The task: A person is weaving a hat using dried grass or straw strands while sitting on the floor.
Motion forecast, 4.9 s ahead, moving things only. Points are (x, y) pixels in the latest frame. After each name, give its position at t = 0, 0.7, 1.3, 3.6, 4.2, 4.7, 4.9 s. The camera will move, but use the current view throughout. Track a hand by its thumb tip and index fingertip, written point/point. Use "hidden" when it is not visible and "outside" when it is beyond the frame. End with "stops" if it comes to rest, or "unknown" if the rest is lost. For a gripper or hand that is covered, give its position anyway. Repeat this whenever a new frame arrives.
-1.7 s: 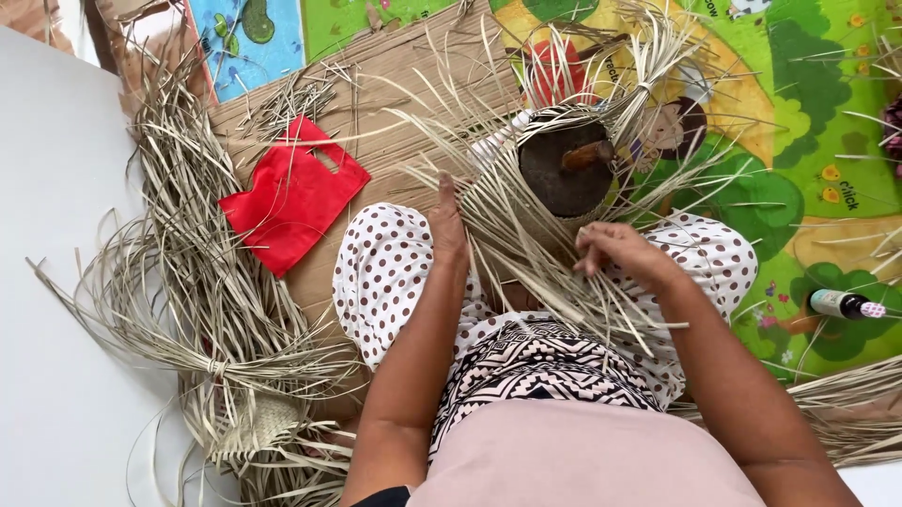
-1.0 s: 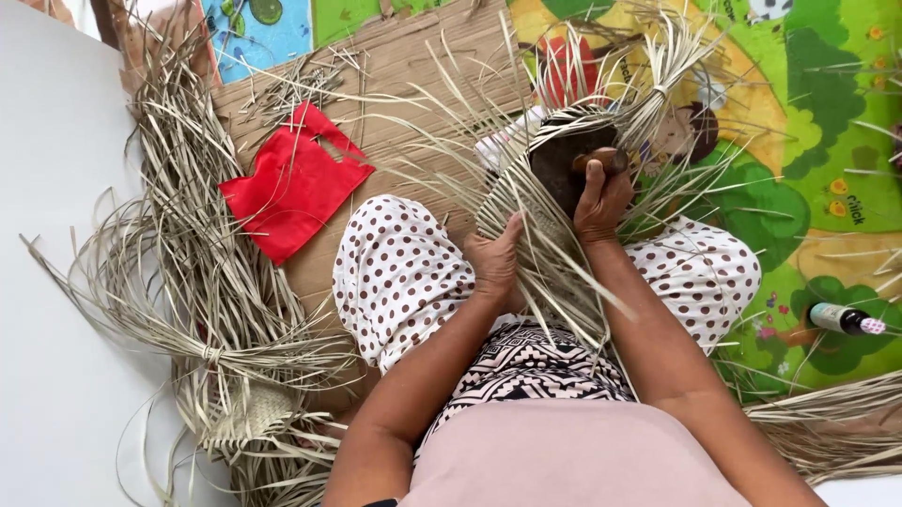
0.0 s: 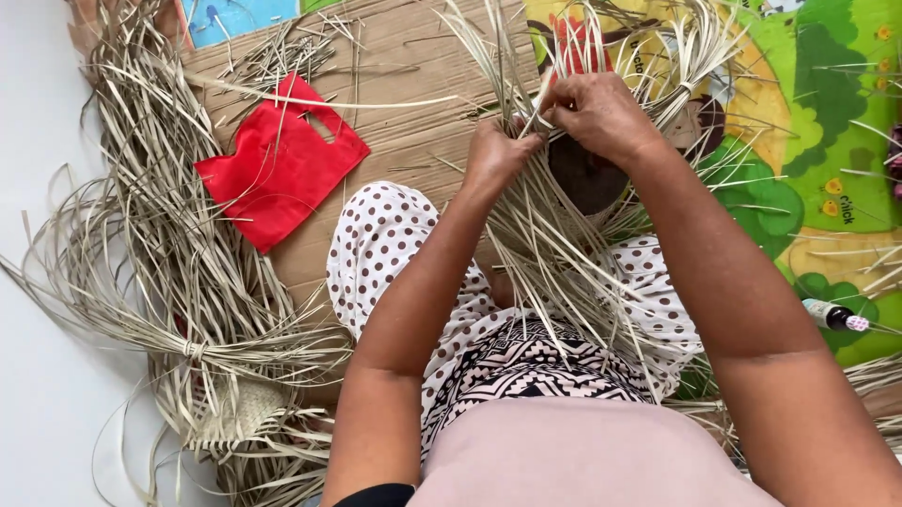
partly woven straw hat: (557, 211) (564, 237) (557, 209) (539, 217) (540, 220) (548, 227) (542, 227)
left hand: (547, 134)/(534, 131) (536, 134)/(519, 147) (487, 211)/(487, 204) (455, 198)/(461, 192) (496, 191)/(496, 191) (489, 190)/(490, 184) (490, 189)/(493, 198)
right hand: (548, 117)/(541, 117) (493, 189)/(479, 195) (452, 270)/(444, 273) (461, 164)/(466, 175) (473, 167)/(478, 173) (491, 192)/(485, 180) (500, 213)/(497, 209)

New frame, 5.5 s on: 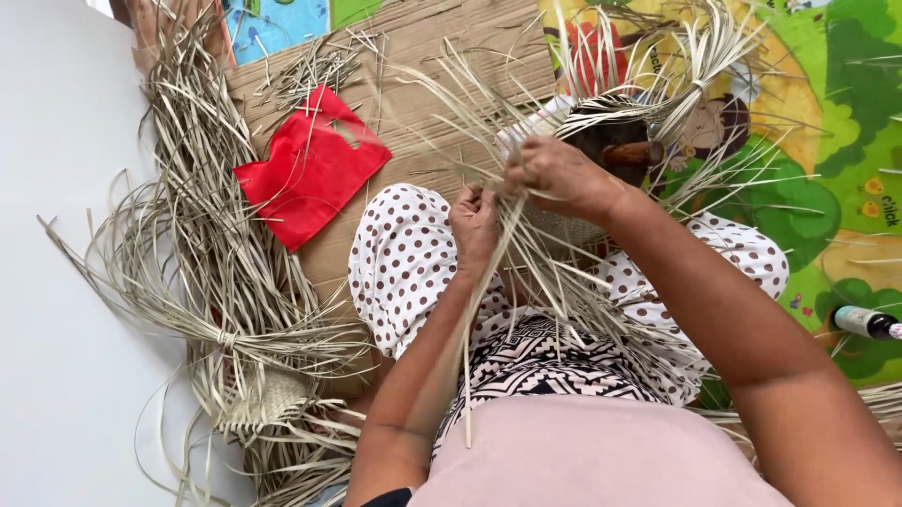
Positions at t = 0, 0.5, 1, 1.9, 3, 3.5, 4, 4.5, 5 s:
left hand: (498, 179)/(499, 191) (509, 174)/(503, 173) (501, 178)/(502, 180) (517, 177)/(520, 179) (517, 168)/(518, 172) (515, 164)/(516, 168) (519, 160)/(519, 163) (495, 160)/(505, 157) (532, 160)/(529, 158)
right hand: (517, 190)/(513, 192) (505, 175)/(518, 174) (521, 187)/(514, 190) (496, 158)/(489, 156) (527, 164)/(529, 159) (529, 177)/(525, 177) (535, 161)/(525, 162) (523, 163)/(527, 157) (499, 138)/(492, 128)

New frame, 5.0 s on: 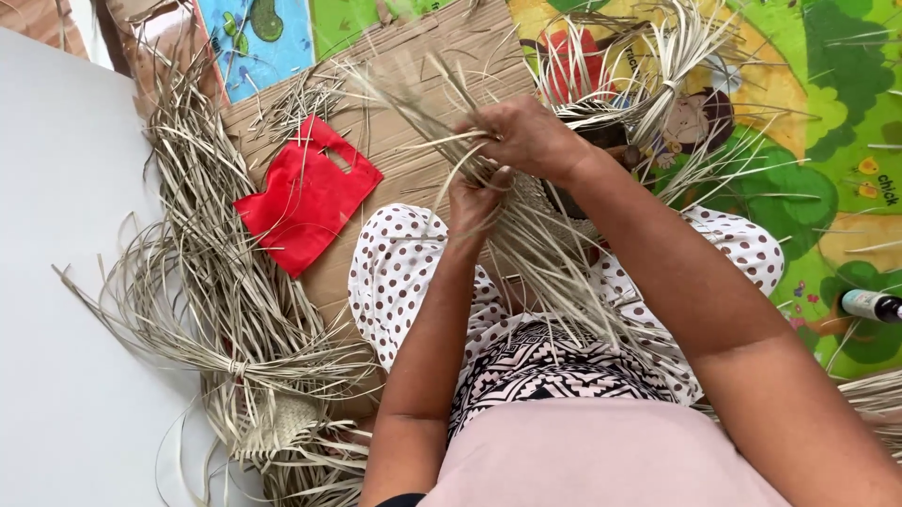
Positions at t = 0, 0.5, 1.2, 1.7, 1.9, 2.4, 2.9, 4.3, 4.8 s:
left hand: (514, 171)/(511, 169) (513, 161)/(511, 175) (514, 159)/(510, 159) (524, 158)/(516, 166) (523, 151)/(515, 161) (515, 158)/(510, 155) (519, 160)/(514, 173) (528, 154)/(524, 156) (536, 149)/(525, 162)
right hand: (479, 153)/(472, 144) (522, 168)/(523, 172) (543, 162)/(525, 130) (526, 163)/(526, 162) (495, 126)/(495, 127) (515, 155)/(513, 145) (501, 137)/(503, 138) (534, 146)/(530, 143) (532, 148)/(525, 139)

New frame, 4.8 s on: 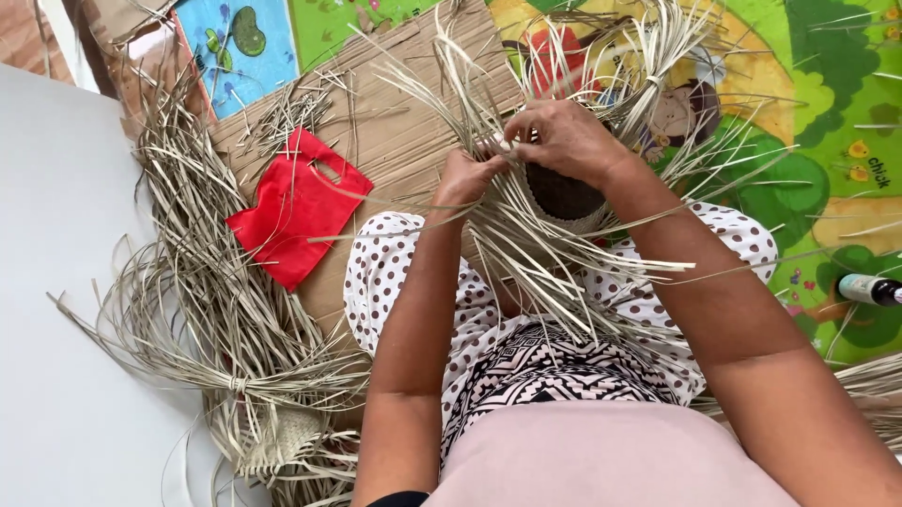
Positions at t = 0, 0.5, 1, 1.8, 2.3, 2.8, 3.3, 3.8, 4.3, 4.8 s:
left hand: (521, 153)/(511, 166) (515, 153)/(510, 155) (515, 158)/(514, 156) (517, 153)/(511, 149) (518, 145)/(506, 163) (522, 154)/(514, 153) (516, 149)/(511, 153) (526, 150)/(515, 154) (524, 148)/(517, 154) (512, 137)/(504, 153)
right hand: (516, 152)/(509, 144) (506, 141)/(504, 138) (495, 133)/(490, 134) (513, 133)/(520, 137) (528, 147)/(518, 140) (507, 118)/(491, 119) (524, 141)/(520, 141) (546, 140)/(551, 142) (507, 119)/(501, 115) (539, 183)/(511, 154)

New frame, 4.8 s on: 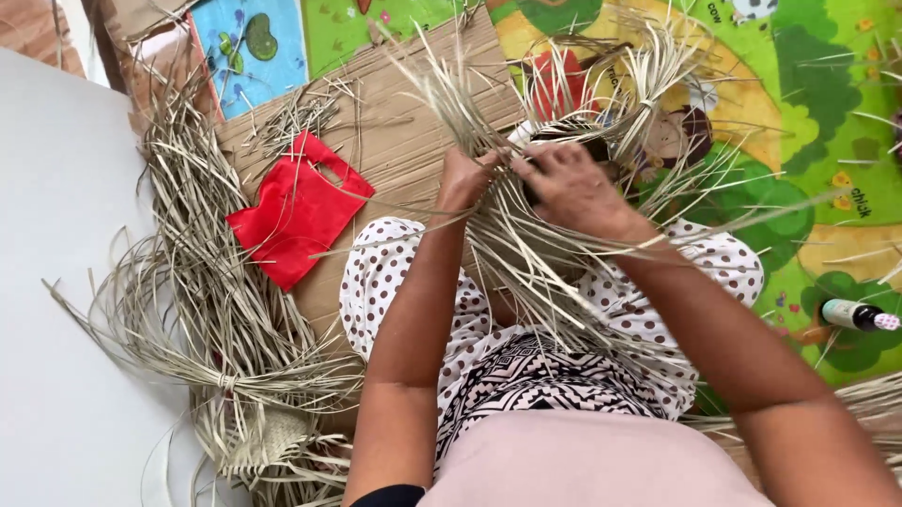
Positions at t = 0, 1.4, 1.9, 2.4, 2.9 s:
partly woven straw hat: (536, 228) (512, 235) (526, 228) (577, 200) (577, 200)
left hand: (512, 145)/(504, 160) (503, 239)/(443, 259) (529, 246)/(470, 248) (459, 225)/(456, 222) (480, 226)/(466, 219)
right hand: (537, 190)/(511, 161) (755, 254)/(752, 246) (697, 301)/(703, 277) (691, 314)/(710, 283) (703, 325)/(716, 292)

